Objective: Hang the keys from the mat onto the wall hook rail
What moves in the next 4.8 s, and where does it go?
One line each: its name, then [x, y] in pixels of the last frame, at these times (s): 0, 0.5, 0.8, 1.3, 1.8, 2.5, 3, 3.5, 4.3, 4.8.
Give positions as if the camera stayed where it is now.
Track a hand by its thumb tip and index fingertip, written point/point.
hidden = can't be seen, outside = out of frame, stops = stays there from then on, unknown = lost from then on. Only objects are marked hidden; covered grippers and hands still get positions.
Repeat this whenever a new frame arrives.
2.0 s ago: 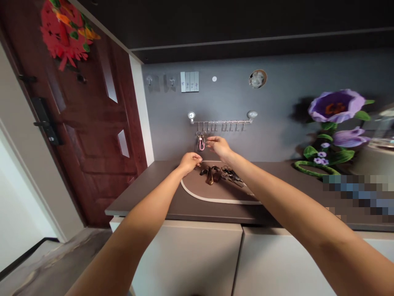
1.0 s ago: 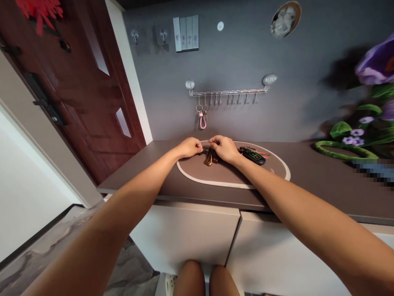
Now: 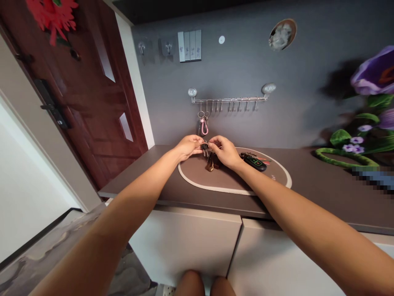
black-headed key on a ring: [205, 148] [206, 148] [207, 146] [212, 141] [215, 121] [212, 115] stops
left hand: [202, 141]/[203, 142] [206, 142]/[205, 142] [207, 139]/[207, 141] [204, 141]/[205, 143] [203, 143]/[205, 147] [203, 144]/[205, 148] [203, 144]/[205, 147] [203, 143]/[204, 147] [204, 147]/[206, 146] [206, 152]/[208, 149]
right hand: [210, 144]/[209, 143] [210, 144]/[209, 145] [212, 142]/[210, 144] [217, 136]/[215, 139] [218, 115]/[217, 118] [216, 109]/[214, 111] [216, 114]/[215, 115] [217, 118]/[216, 116] [215, 143]/[213, 140] [216, 150]/[210, 147]

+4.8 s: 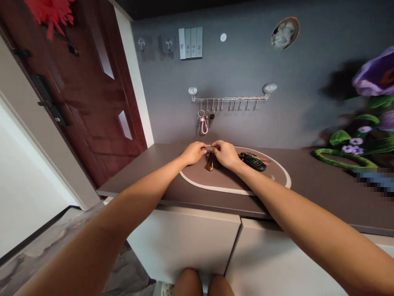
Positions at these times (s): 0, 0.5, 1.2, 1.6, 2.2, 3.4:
keys with tan leather strap: [209, 162] [210, 160] [207, 154] [207, 155] [206, 153] [211, 151]
left hand: [206, 151]/[208, 148] [204, 149]/[204, 151] [204, 137]/[203, 140] [205, 135]/[203, 140] [204, 131]/[203, 136] [205, 129]/[208, 133]
right hand: [216, 149]/[210, 147] [215, 149]/[210, 147] [208, 150]/[207, 141] [204, 150]/[203, 144] [210, 142]/[207, 142] [215, 135]/[214, 140]

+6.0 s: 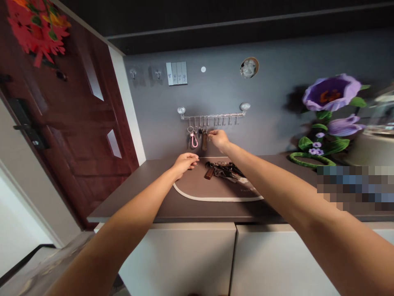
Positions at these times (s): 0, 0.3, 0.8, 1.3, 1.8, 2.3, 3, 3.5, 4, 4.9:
long silver key on a ring: hidden hidden hidden hidden [206, 167] [204, 167] [208, 161] [210, 159] [212, 151] [210, 134]
left hand: [198, 158]/[198, 158] [202, 161]/[202, 158] [208, 162]/[212, 160] [210, 164]/[212, 165] [204, 165]/[206, 166] [202, 167]/[202, 167] [208, 157]/[206, 157] [210, 154]/[208, 154] [206, 150]/[205, 149] [195, 159]/[197, 159]
right hand: [208, 135]/[206, 135] [212, 143]/[210, 140] [221, 152]/[217, 148] [218, 155]/[214, 150] [218, 156]/[213, 152] [216, 158]/[212, 154] [210, 158]/[207, 157] [212, 154]/[210, 155] [213, 146]/[213, 148] [212, 124]/[212, 125]

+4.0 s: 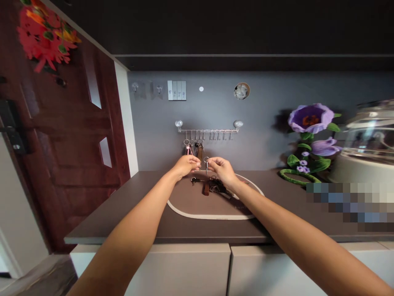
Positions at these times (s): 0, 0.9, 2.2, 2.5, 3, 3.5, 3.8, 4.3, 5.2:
long silver key on a ring: [207, 165] [205, 148] stops
small black-headed key: [195, 180] [195, 180] [195, 180] [195, 180] [194, 180] [194, 178] [197, 175] [199, 171] [202, 166]
left hand: [200, 164]/[200, 163] [189, 172]/[191, 172] [191, 174]/[193, 172] [190, 176]/[192, 174] [190, 179]/[192, 179] [191, 174]/[192, 176] [193, 170]/[194, 172] [199, 166]/[198, 168] [200, 162]/[201, 162]
right hand: [208, 160]/[207, 162] [207, 138]/[207, 139] [209, 156]/[208, 155] [207, 170]/[203, 168] [204, 173]/[201, 172] [204, 173]/[201, 172] [202, 172]/[200, 171] [197, 175]/[197, 167] [205, 163]/[203, 164]

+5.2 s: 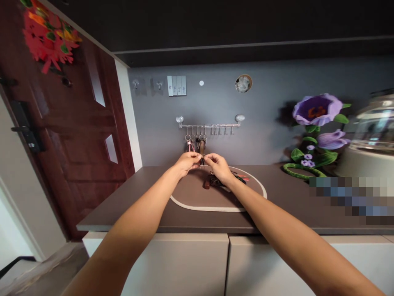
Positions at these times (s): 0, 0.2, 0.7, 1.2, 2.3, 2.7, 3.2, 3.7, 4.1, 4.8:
small black-headed key: [203, 160] [204, 160] [212, 151] [212, 139] stops
left hand: [201, 157]/[202, 157] [202, 156]/[203, 155] [200, 161]/[202, 162] [202, 167]/[202, 169] [201, 167]/[201, 169] [203, 169]/[204, 170] [208, 172]/[209, 172] [216, 180]/[215, 182] [216, 183]/[216, 186] [207, 172]/[206, 175]
right hand: [205, 158]/[204, 159] [207, 157]/[205, 159] [214, 147]/[213, 149] [215, 133]/[213, 135] [215, 140]/[213, 140] [215, 144]/[215, 142] [216, 152]/[215, 151] [221, 165]/[218, 162] stops

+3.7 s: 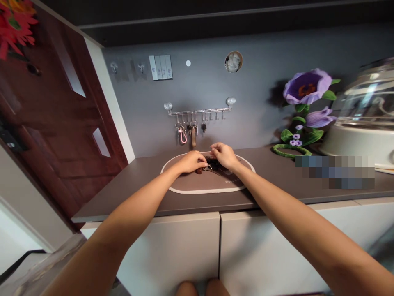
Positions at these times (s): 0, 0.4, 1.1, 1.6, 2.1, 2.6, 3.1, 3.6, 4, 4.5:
bunch of silver keys: [209, 166] [209, 167] [202, 163] [203, 161] [202, 153] [202, 151] [201, 151] [204, 153] [209, 150] [213, 137]
left hand: [208, 164]/[207, 167] [208, 167]/[208, 170] [199, 158]/[199, 161] [198, 151]/[198, 154] [196, 143]/[196, 144] [197, 142]/[196, 143] [195, 143]/[197, 144] [198, 146]/[199, 145] [205, 150]/[203, 150] [201, 151]/[202, 152]
right hand: [213, 150]/[210, 147] [214, 151]/[209, 148] [213, 151]/[208, 148] [213, 152]/[207, 149] [208, 147]/[205, 144] [205, 152]/[202, 145] [203, 152]/[199, 149] [209, 142]/[207, 143] [212, 138]/[210, 141] [215, 125]/[215, 128]

